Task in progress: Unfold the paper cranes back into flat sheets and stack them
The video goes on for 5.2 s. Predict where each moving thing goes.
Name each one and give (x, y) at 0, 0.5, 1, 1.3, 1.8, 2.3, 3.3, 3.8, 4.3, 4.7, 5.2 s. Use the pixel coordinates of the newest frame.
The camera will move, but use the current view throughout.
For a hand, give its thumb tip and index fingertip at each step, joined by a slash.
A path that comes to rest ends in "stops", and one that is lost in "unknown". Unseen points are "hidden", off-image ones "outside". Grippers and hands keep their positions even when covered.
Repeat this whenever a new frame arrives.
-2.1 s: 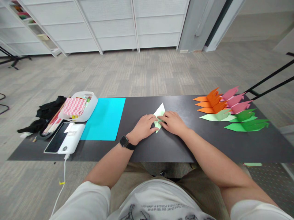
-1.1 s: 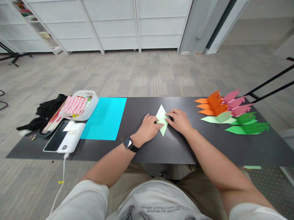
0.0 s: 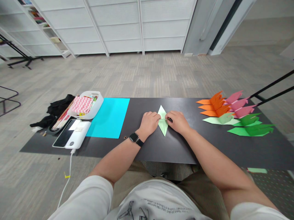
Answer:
left hand: (159, 119)/(160, 121) (161, 124)/(159, 125) (163, 125)/(162, 123) (163, 125)/(161, 123) (156, 122)/(160, 119) (157, 120)/(157, 119) (159, 124)/(160, 119) (160, 122)/(160, 118) (157, 122)/(155, 120) (157, 124)/(163, 124) (158, 127)/(160, 124)
right hand: (168, 120)/(166, 120) (167, 123)/(165, 123) (166, 123)/(164, 122) (167, 122)/(165, 122) (170, 122)/(168, 122) (168, 121)/(168, 121) (167, 117)/(168, 120) (170, 122)/(165, 121) (170, 121)/(166, 119) (170, 121)/(166, 119) (169, 127)/(166, 123)

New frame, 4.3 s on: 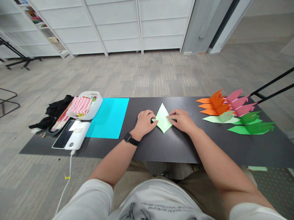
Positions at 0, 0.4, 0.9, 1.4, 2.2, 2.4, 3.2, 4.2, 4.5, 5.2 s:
light green paper crane: (163, 119) (164, 119) (163, 119) (163, 119) (163, 120) (163, 120) (163, 121) (167, 125) (165, 121) (162, 118)
left hand: (157, 121)/(155, 120) (157, 123)/(163, 123) (158, 127)/(160, 123) (159, 126)/(160, 123) (159, 124)/(160, 120) (158, 121)/(160, 118) (157, 121)/(159, 120) (164, 125)/(166, 120) (159, 118)/(160, 114) (154, 116)/(155, 116)
right hand: (170, 120)/(166, 118) (170, 120)/(166, 118) (169, 126)/(166, 122) (170, 126)/(168, 125) (173, 120)/(171, 121) (173, 119)/(171, 121) (170, 120)/(165, 119) (170, 121)/(164, 118) (171, 118)/(168, 109) (171, 120)/(168, 121)

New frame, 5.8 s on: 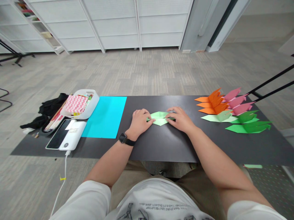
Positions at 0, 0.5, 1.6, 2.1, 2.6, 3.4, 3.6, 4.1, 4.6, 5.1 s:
left hand: (154, 120)/(150, 120) (156, 122)/(155, 118) (158, 124)/(155, 119) (158, 124)/(155, 120) (158, 124)/(155, 119) (158, 121)/(154, 118) (159, 122)/(154, 118) (152, 120)/(153, 116) (147, 119)/(147, 116) (145, 119)/(146, 115)
right hand: (167, 119)/(165, 119) (164, 118)/(162, 119) (169, 117)/(171, 110) (172, 115)/(175, 109) (173, 114)/(175, 108) (177, 109)/(174, 109) (165, 122)/(162, 123) stops

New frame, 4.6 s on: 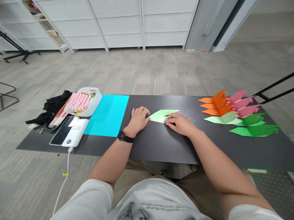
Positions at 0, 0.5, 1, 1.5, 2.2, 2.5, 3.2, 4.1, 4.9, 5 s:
light green paper crane: (161, 116) (162, 116) (161, 119) (161, 120) (161, 119) (161, 119) (161, 119) (161, 122) stops
left hand: (149, 118)/(149, 116) (147, 118)/(149, 114) (151, 115)/(152, 115) (154, 117)/(155, 117) (158, 123)/(160, 119) (160, 125)/(160, 119) (162, 131)/(162, 117) (161, 127)/(160, 121) (158, 124)/(160, 112) (158, 121)/(159, 111)

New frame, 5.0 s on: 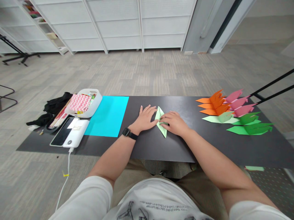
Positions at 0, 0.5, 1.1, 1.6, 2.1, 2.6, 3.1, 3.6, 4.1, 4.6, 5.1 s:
light green paper crane: (161, 122) (162, 116) (163, 116) (161, 119) (161, 119) (161, 118) (161, 119) (161, 117) (162, 119) stops
left hand: (157, 120)/(158, 112) (161, 125)/(160, 119) (162, 130)/(161, 120) (159, 121)/(159, 116) (162, 131)/(160, 118) (163, 134)/(161, 118) (163, 125)/(160, 119) (160, 126)/(160, 120) (159, 123)/(159, 122) stops
right hand: (161, 124)/(159, 124) (163, 119)/(161, 117) (163, 120)/(161, 118) (162, 124)/(158, 120) (163, 123)/(161, 120) (163, 123)/(160, 120) (171, 118)/(166, 114) (165, 124)/(164, 120) (168, 122)/(165, 122) (166, 122)/(165, 123) (164, 122)/(165, 123)

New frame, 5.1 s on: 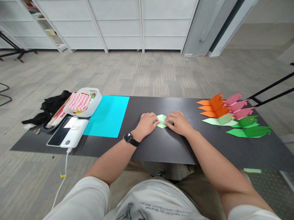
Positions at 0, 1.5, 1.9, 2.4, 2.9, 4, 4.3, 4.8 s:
left hand: (160, 122)/(158, 123) (153, 124)/(162, 126) (154, 126)/(161, 127) (155, 126)/(160, 126) (158, 124)/(158, 125) stops

